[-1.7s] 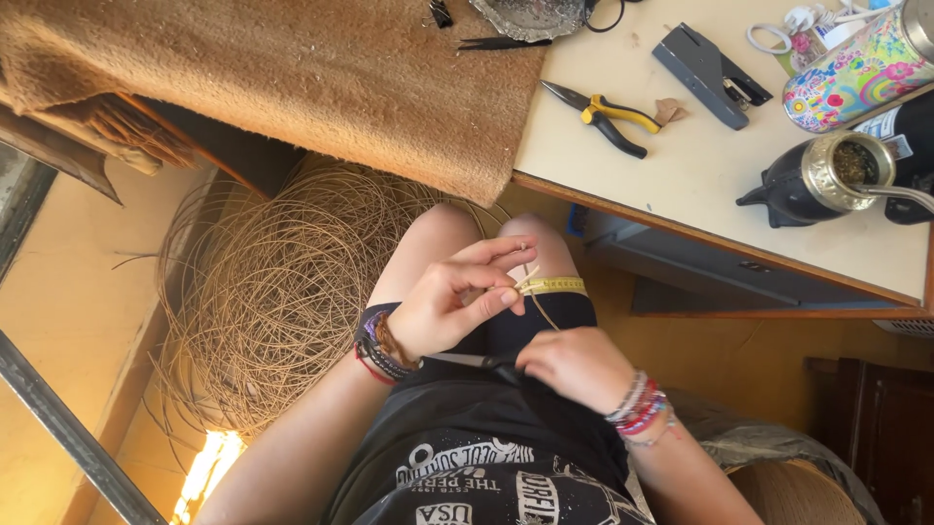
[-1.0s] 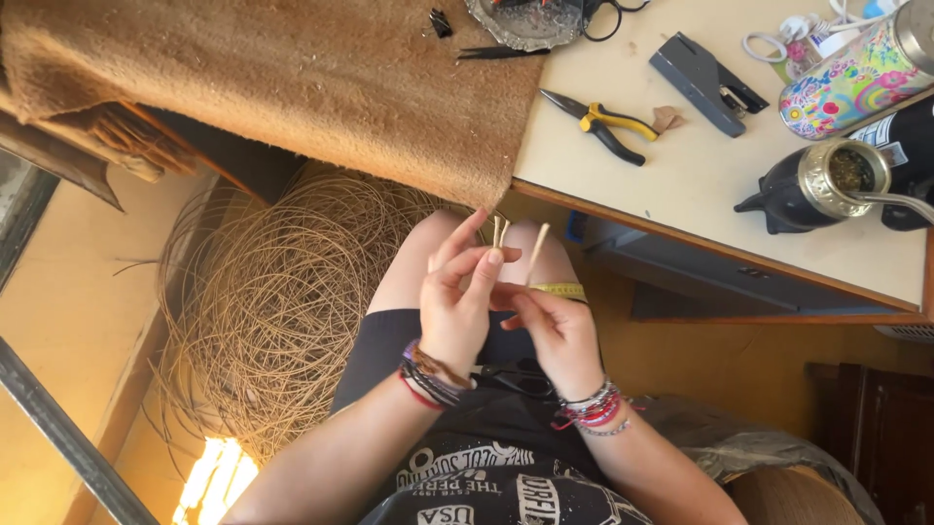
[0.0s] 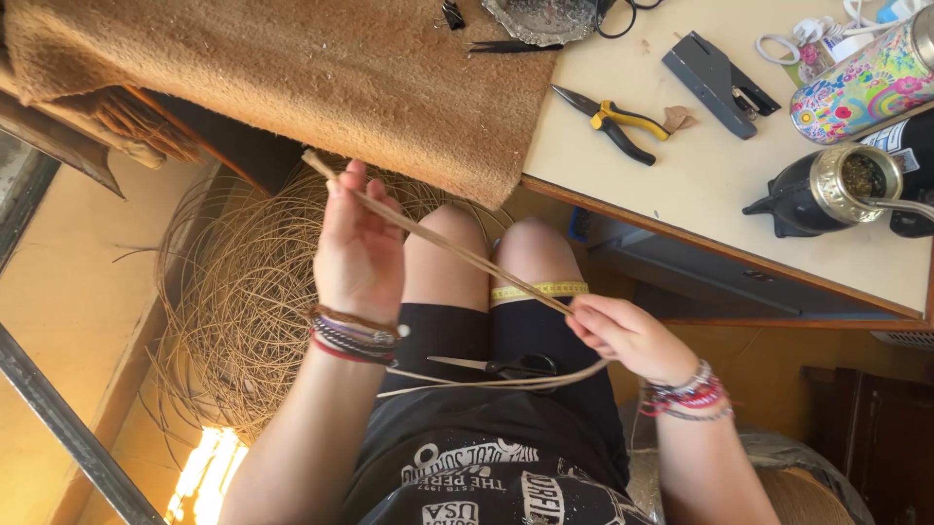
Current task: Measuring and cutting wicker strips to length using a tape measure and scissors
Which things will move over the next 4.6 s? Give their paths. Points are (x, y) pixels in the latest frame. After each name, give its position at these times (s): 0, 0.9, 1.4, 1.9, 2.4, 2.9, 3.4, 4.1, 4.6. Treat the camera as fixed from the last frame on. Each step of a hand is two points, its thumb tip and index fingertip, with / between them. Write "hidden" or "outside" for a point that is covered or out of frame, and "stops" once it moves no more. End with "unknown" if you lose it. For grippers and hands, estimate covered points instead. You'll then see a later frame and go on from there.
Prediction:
bundle of wicker strips: (474, 260) (511, 258) (552, 306) (528, 325) (524, 276) (546, 312) (547, 327) (413, 342) (496, 281)
left hand: (342, 182)/(366, 180) (382, 253)/(370, 258) (509, 314)/(506, 305) (501, 321)/(482, 253) (380, 262)/(371, 263) (499, 323)/(496, 320) (556, 356)/(531, 300) (554, 357)/(534, 293) (406, 287)/(393, 262)
right hand: (575, 302)/(579, 335) (668, 300)/(672, 316) (612, 319)/(613, 324) (625, 337)/(616, 338) (703, 331)/(718, 357) (616, 333)/(618, 334) (580, 335)/(578, 334) (564, 332)/(551, 329) (627, 316)/(626, 321)

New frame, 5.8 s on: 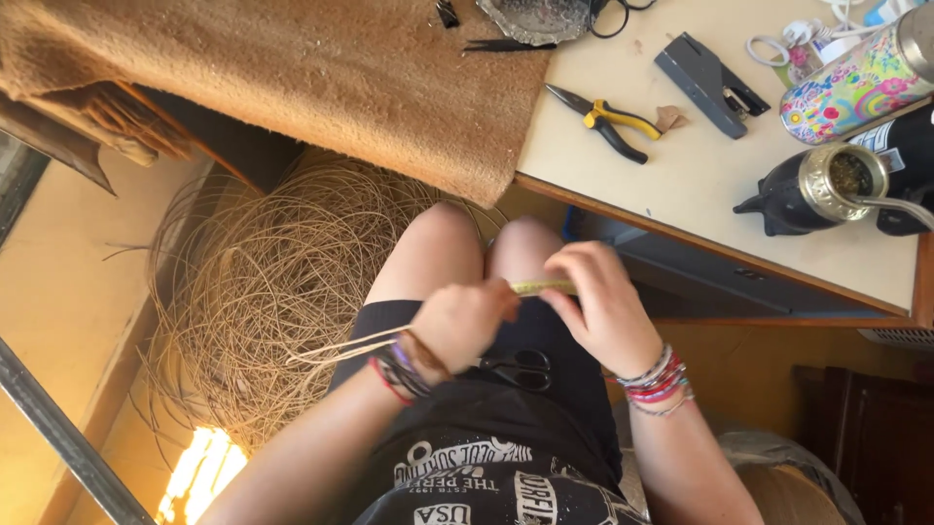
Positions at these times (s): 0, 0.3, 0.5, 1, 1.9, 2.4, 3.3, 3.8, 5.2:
black-handled scissors: (495, 365) (488, 360) (491, 354) (547, 305) (553, 306) (496, 358) (504, 366) (514, 375) (514, 375)
bundle of wicker strips: (376, 341) (461, 247) (451, 243) (497, 285) (511, 301) (481, 252) (504, 234) (516, 246) (482, 300)
long single wicker strand: hidden hidden hidden hidden hidden (556, 276) (519, 265) hidden hidden
left hand: (512, 305)/(505, 301) (455, 257)/(457, 277) (444, 251)/(451, 270) (487, 293)/(486, 315) (503, 318)/(496, 348) (474, 268)/(481, 296) (506, 250)/(529, 252) (519, 257)/(537, 280) (298, 206)/(321, 203)
right hand: (540, 298)/(537, 272) (529, 375)/(513, 342) (528, 373)/(517, 341) (547, 350)/(522, 327) (551, 355)/(538, 351) (531, 368)/(513, 341) (508, 301)/(497, 319) (507, 324)/(519, 300) (621, 332)/(619, 351)

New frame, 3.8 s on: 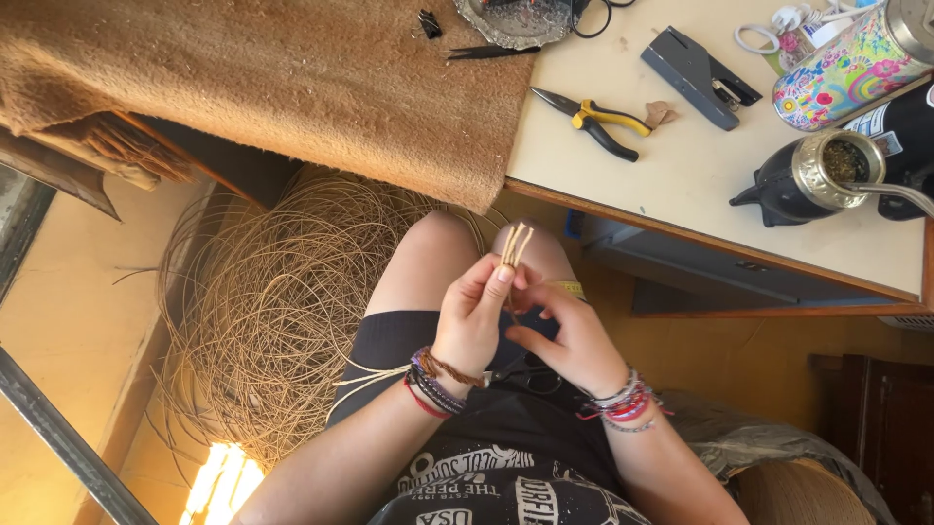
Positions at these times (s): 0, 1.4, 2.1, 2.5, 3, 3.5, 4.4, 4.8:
bundle of wicker strips: (509, 254) (480, 309) (510, 284) (537, 307) (515, 273) (545, 327) (506, 293) (540, 331)
left hand: (513, 265)/(532, 286) (294, 225)/(317, 221) (402, 298)/(420, 285) (455, 326)/(437, 271) (374, 270)/(357, 267) (517, 337)/(500, 328) (392, 289)/(373, 294) (523, 319)/(502, 318)
right hand: (505, 331)/(517, 307) (624, 334)/(623, 353) (656, 315)/(652, 324) (621, 340)/(630, 350) (700, 325)/(722, 356) (612, 341)/(628, 349) (657, 332)/(649, 332) (577, 335)/(555, 321)

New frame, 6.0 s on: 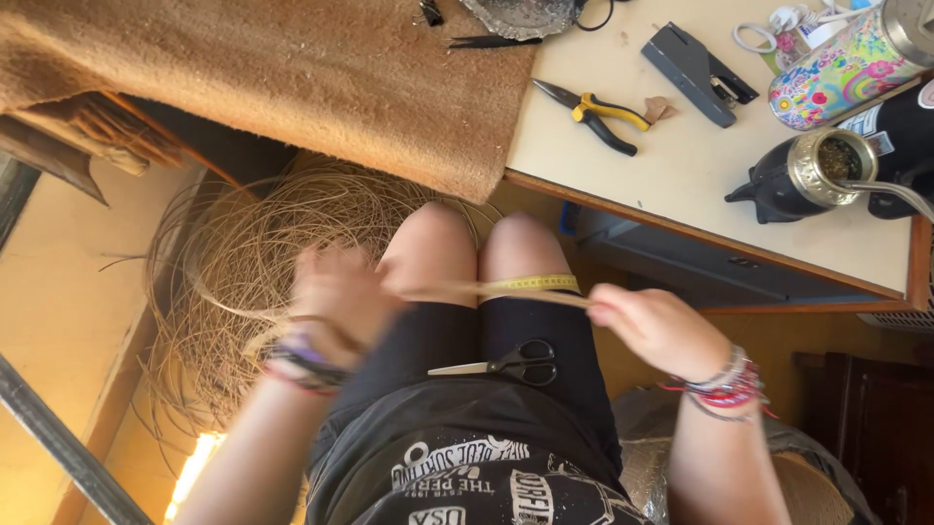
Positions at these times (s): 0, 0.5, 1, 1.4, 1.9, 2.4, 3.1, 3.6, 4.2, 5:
black-handled scissors: (496, 366) (496, 366) (504, 352) (552, 298) (547, 308) (546, 313) (493, 339) (501, 338) stops
bundle of wicker strips: (474, 289) (488, 274) (449, 251) (493, 291) (509, 324) (500, 292) (490, 279) (278, 339) hidden hidden
left hand: (411, 275)/(398, 270) (500, 282)/(493, 282) (445, 267)/(441, 280) (486, 306)/(474, 301) (505, 331)/(496, 350) (499, 297)/(504, 318) (486, 292)/(486, 315) (381, 282)/(377, 276) (538, 376)/(552, 353) (680, 433)/(704, 425)
right hand: (596, 314)/(589, 317) (560, 294)/(563, 282) (539, 369)/(522, 343) (550, 366)/(523, 328) (549, 361)/(529, 347) (533, 361)/(523, 342) (518, 355)/(514, 351) (462, 320)/(446, 277) (574, 358)/(567, 313) (646, 437)/(652, 426)

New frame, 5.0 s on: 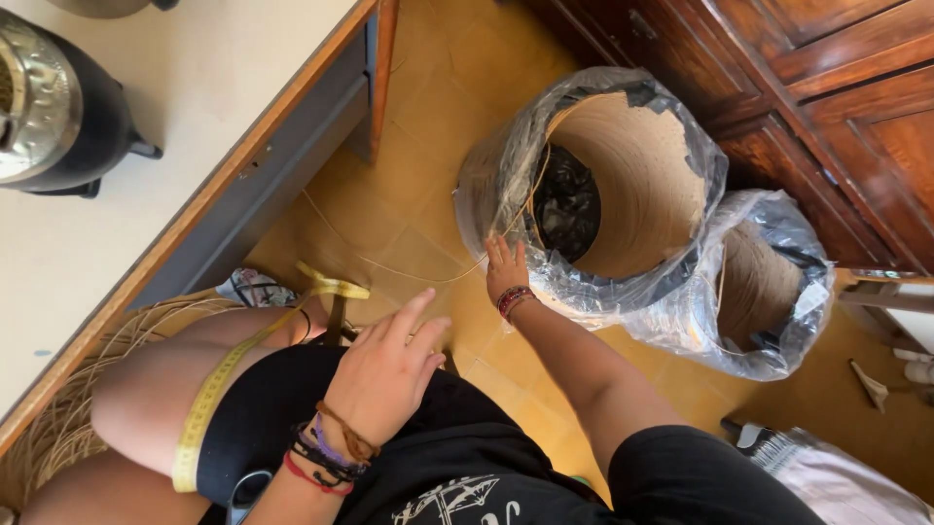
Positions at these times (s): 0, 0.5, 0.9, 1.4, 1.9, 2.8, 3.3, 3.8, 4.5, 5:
yellow tape measure: (207, 394) (207, 394) (207, 394) (207, 394) (207, 394) (207, 394) (240, 348) (153, 389) (179, 503) outside
long single wicker strand: (460, 276) (478, 283) (459, 295) outside hidden hidden outside hidden hidden hidden
left hand: (435, 356)/(443, 325) (435, 350)/(440, 320) (404, 353)/(408, 324) (340, 339)/(329, 318) (159, 455)/(150, 465) (167, 498)/(168, 493) (220, 413)/(194, 398) (145, 414)/(143, 406) outside outside
right hand: (490, 271)/(489, 253) (504, 289)/(501, 273) (503, 282)/(497, 275) (390, 285)/(362, 302) (309, 348)/(311, 343) (223, 449)/(230, 452) (235, 392)/(222, 395) (145, 446)/(157, 443) (292, 407)/(314, 414) outside

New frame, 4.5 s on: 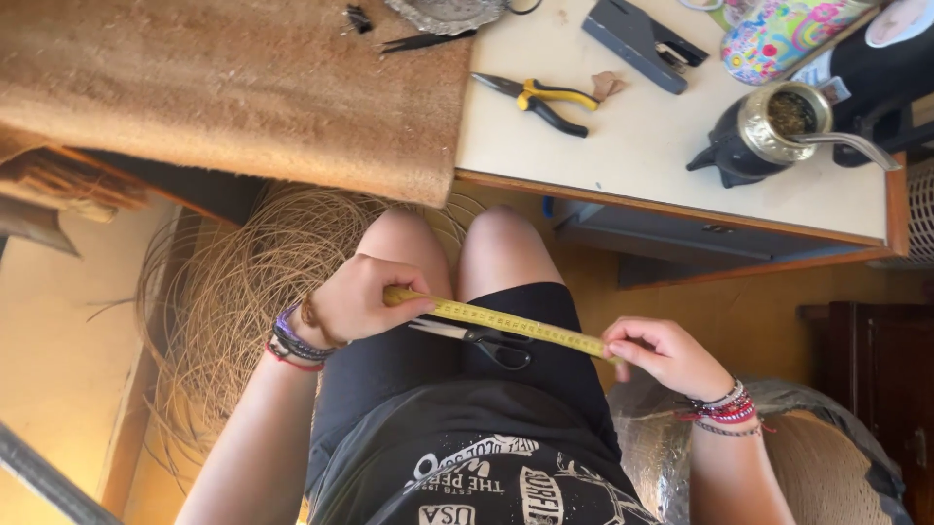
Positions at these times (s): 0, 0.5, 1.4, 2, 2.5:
yellow tape measure: (499, 321) (396, 366) (454, 362) stops
long single wicker strand: (504, 330) (398, 361) (380, 327) (625, 372) hidden
left hand: (434, 308)/(429, 306) (363, 368)/(360, 357) (309, 333)/(309, 330) (440, 337)/(437, 304) (247, 298)/(345, 214)
right hand: (610, 342)/(608, 360) (446, 363)/(442, 374) (465, 336)/(464, 340) (499, 300)/(495, 296) (498, 297)/(460, 262)

